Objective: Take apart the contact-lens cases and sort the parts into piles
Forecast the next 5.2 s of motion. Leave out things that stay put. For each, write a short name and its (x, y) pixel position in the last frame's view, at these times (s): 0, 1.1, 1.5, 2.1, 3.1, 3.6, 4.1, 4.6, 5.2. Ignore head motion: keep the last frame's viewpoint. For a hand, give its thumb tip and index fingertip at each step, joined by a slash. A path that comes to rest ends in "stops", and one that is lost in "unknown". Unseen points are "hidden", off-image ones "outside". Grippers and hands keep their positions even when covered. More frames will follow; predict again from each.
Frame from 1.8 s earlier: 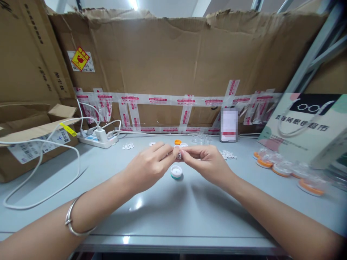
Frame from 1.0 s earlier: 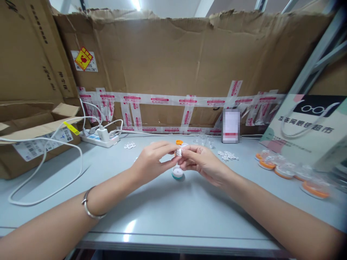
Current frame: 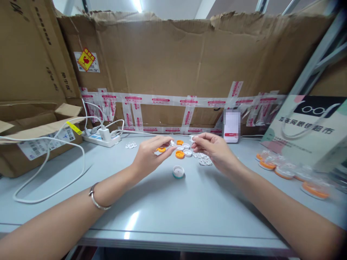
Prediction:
white lens holder stem: (172, 143) (171, 144) (176, 146) (179, 146) (179, 151) (181, 151) (179, 150) (174, 144) (174, 143)
white lens basket: (192, 138) (210, 149) hidden hidden hidden hidden hidden hidden hidden
white lens basket: hidden hidden (180, 147) (181, 145) (181, 152) (182, 152) (181, 150) (192, 138) (212, 155)
left hand: (174, 149)/(175, 144) (172, 148)/(175, 139) (177, 150)/(175, 143) (175, 150)/(182, 145) (175, 155)/(179, 152) (176, 155)/(180, 152) (177, 153)/(184, 149) (175, 150)/(177, 145) (173, 148)/(176, 142)
right hand: (193, 138)/(194, 141) (213, 150)/(211, 151) (187, 146)/(182, 146) (182, 148)/(182, 147) (181, 150)/(176, 146) (181, 149)/(176, 146) (181, 147)/(179, 149) (195, 134)/(193, 137) (211, 158)/(213, 156)

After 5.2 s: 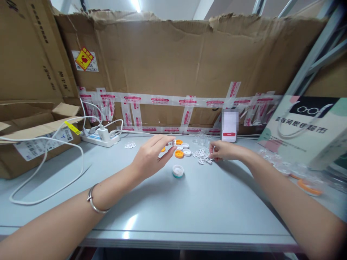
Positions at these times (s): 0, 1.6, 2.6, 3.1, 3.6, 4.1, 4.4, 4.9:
white round case cap: (178, 170) (179, 170) (184, 167) (189, 161) (188, 156) stops
left hand: (173, 148)/(177, 141) (179, 173)/(177, 164) (179, 184)/(176, 175) (176, 184)/(178, 175) (177, 184)/(178, 175) (177, 176)/(177, 172) (179, 178)/(176, 176) (173, 177)/(170, 179)
right hand: (210, 157)/(212, 155) (221, 143)/(236, 147) (185, 173)/(183, 167) (189, 166)/(188, 160) (185, 161)/(192, 155) (179, 185)/(180, 173) (177, 186)/(179, 176) (177, 185)/(178, 177)

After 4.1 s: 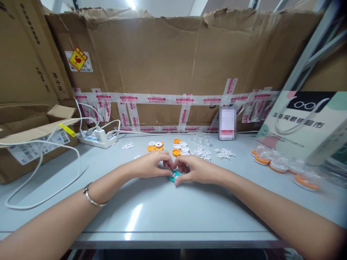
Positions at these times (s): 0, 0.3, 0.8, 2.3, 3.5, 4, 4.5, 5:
left hand: (173, 176)/(174, 172) (175, 178)/(173, 176) (169, 177)/(166, 179) (172, 179)/(169, 168) (176, 175)/(173, 171) (178, 182)/(175, 173) (176, 152)/(174, 153) (143, 155)/(144, 158)
right hand: (175, 185)/(177, 173) (173, 186)/(176, 175) (173, 185)/(175, 176) (175, 178)/(171, 172) (181, 173)/(181, 175) (182, 170)/(180, 170) (176, 154)/(176, 152) (176, 160)/(176, 161)

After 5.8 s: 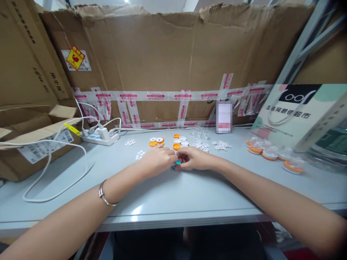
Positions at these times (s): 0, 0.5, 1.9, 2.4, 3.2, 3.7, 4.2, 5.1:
teal round lid: (176, 164) (179, 164) (176, 155) (174, 138) (152, 141) stops
orange and white case cap: hidden hidden hidden hidden hidden (251, 149) (254, 149) (180, 166)
clear plastic case cup: hidden hidden hidden hidden hidden hidden (256, 141) (181, 158)
left hand: (175, 163)/(172, 163) (175, 162)/(170, 165) (163, 145)/(163, 146) (130, 142)/(130, 142) (122, 152)/(121, 153) (123, 155)/(123, 156) (125, 155)/(122, 156) (141, 154)/(143, 155)
right hand: (177, 170)/(178, 164) (178, 170)/(179, 165) (176, 160)/(175, 155) (174, 141)/(173, 137) (151, 144)/(151, 141) (192, 125)/(191, 125) (252, 140)/(253, 135) (181, 164)/(174, 156)

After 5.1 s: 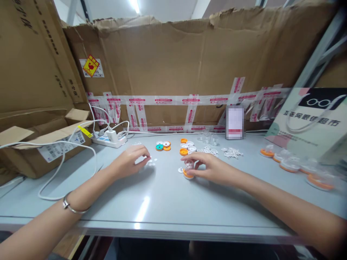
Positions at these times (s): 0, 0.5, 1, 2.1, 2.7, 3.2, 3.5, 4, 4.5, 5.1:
white central gear wheel: (181, 170) (180, 170) (141, 145) hidden hidden hidden hidden hidden hidden hidden
orange and white case cap: (189, 175) (188, 175) (188, 177) (184, 171) (180, 171) (181, 170) (181, 171) (179, 171) (181, 173) (179, 171)
clear plastic case cup: (189, 165) (188, 165) (188, 167) (185, 163) (183, 164) (183, 163) (183, 163) (183, 163) (196, 136) (192, 135)
white lens holder stem: (189, 168) (188, 167) (188, 169) (185, 164) (182, 165) (183, 165) (183, 165) stops
left hand: (148, 159)/(150, 160) (179, 166)/(182, 170) (139, 147)/(141, 147) (189, 179)/(180, 171) (184, 177)/(180, 169) (184, 177)/(178, 170) (185, 177)/(179, 170) (185, 178)/(179, 171) (185, 179)/(179, 169) (182, 178)/(178, 169)
right hand: (189, 172)/(182, 163) (188, 175)/(186, 164) (188, 177)/(187, 166) (181, 172)/(189, 165) (183, 173)/(179, 157) (182, 173)/(182, 154) (182, 172)/(182, 154) (182, 171)/(182, 155) (194, 141)/(195, 130) (192, 133)/(189, 130)

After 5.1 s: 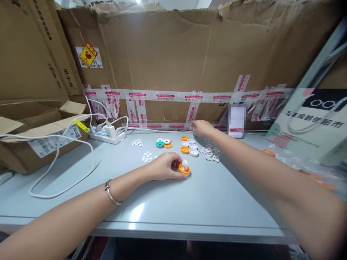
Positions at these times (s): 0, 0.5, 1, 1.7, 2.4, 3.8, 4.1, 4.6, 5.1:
white lens holder stem: (185, 165) (185, 164) (185, 165) (196, 137) (197, 141) (192, 148) (185, 136) stops
white lens basket: (187, 165) (187, 164) (191, 155) (199, 136) hidden (196, 149) (205, 131) (221, 147) hidden
left hand: (187, 178)/(182, 168) (188, 178)/(182, 168) (187, 177)/(181, 170) (187, 175)/(188, 165) (197, 140)/(197, 140) (192, 150)/(197, 147) (188, 142)/(186, 137) (186, 139)/(186, 138) (186, 138)/(187, 139)
right hand: (195, 131)/(192, 127) (191, 126)/(191, 125) (181, 165)/(184, 167) (193, 139)/(193, 142) (198, 139)/(190, 144) (190, 147)/(189, 150) (206, 134)/(206, 134) (224, 149)/(222, 152) (213, 142)/(211, 142)

